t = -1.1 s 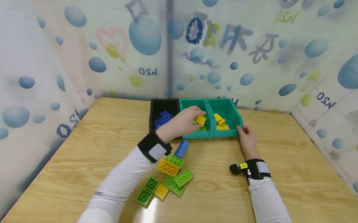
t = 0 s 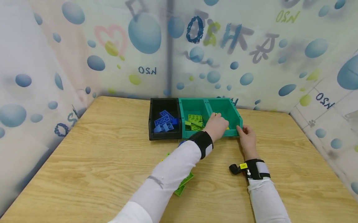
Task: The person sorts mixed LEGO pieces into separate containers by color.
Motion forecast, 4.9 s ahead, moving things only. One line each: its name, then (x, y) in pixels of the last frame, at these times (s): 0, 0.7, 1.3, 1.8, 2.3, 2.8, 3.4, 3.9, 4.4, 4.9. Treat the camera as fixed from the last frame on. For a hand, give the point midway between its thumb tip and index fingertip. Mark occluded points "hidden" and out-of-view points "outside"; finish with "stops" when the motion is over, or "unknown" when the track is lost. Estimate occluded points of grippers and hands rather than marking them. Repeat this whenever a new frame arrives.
small green square brick: (144, 198) (144, 198) (144, 198) (144, 198) (144, 198) (144, 198) (148, 194) (147, 186) (145, 178) (148, 158)
small green square brick: (151, 185) (151, 185) (151, 185) (151, 185) (151, 185) (151, 185) (151, 185) (155, 180) (153, 172) (153, 171)
left hand: (221, 129) (219, 126) (216, 129) (193, 134) (177, 153) (166, 162) (153, 192) (148, 183) (148, 175) (151, 160)

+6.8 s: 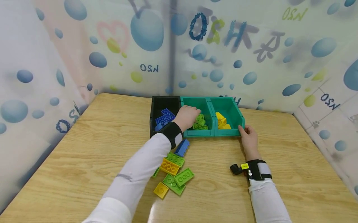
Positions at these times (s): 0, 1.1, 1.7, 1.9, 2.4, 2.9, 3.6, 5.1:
small green square brick: (156, 173) (156, 173) (156, 173) (156, 173) (156, 173) (156, 173) (155, 169) (156, 151)
left hand: (194, 117) (197, 120) (186, 136) (182, 139) (175, 144) (161, 155) (156, 166) (156, 153)

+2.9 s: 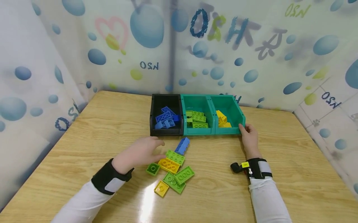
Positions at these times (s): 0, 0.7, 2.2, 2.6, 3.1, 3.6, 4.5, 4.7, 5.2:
small green square brick: (153, 168) (156, 168) (157, 150) (165, 140) (184, 123) (190, 118) hidden hidden hidden
left hand: (161, 153) (157, 165) (157, 152) (164, 142) (182, 122) (191, 119) (194, 124) (193, 123) (189, 132)

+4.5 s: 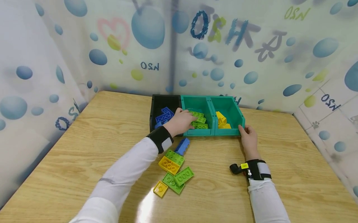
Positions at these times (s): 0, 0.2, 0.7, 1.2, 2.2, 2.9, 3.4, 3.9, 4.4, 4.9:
left hand: (193, 124) (193, 124) (188, 133) (184, 145) (172, 153) (165, 160) (165, 163) (163, 164) stops

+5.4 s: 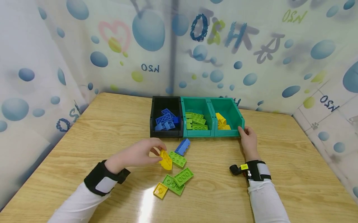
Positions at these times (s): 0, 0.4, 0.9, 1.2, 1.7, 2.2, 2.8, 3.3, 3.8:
long yellow brick: (166, 160) (170, 155) (183, 141) (197, 131) (214, 123) (226, 125) (228, 125) stops
left hand: (161, 156) (162, 153) (175, 141) (191, 131) (211, 123) (222, 126) (222, 126) (222, 130) (226, 127)

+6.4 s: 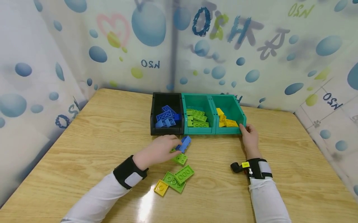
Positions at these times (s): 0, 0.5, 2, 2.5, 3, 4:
long green brick: (180, 158) (180, 158) (176, 158) (177, 158) (176, 156) (166, 129)
left hand: (179, 150) (176, 152) (171, 159) (171, 158) (169, 156) (160, 131)

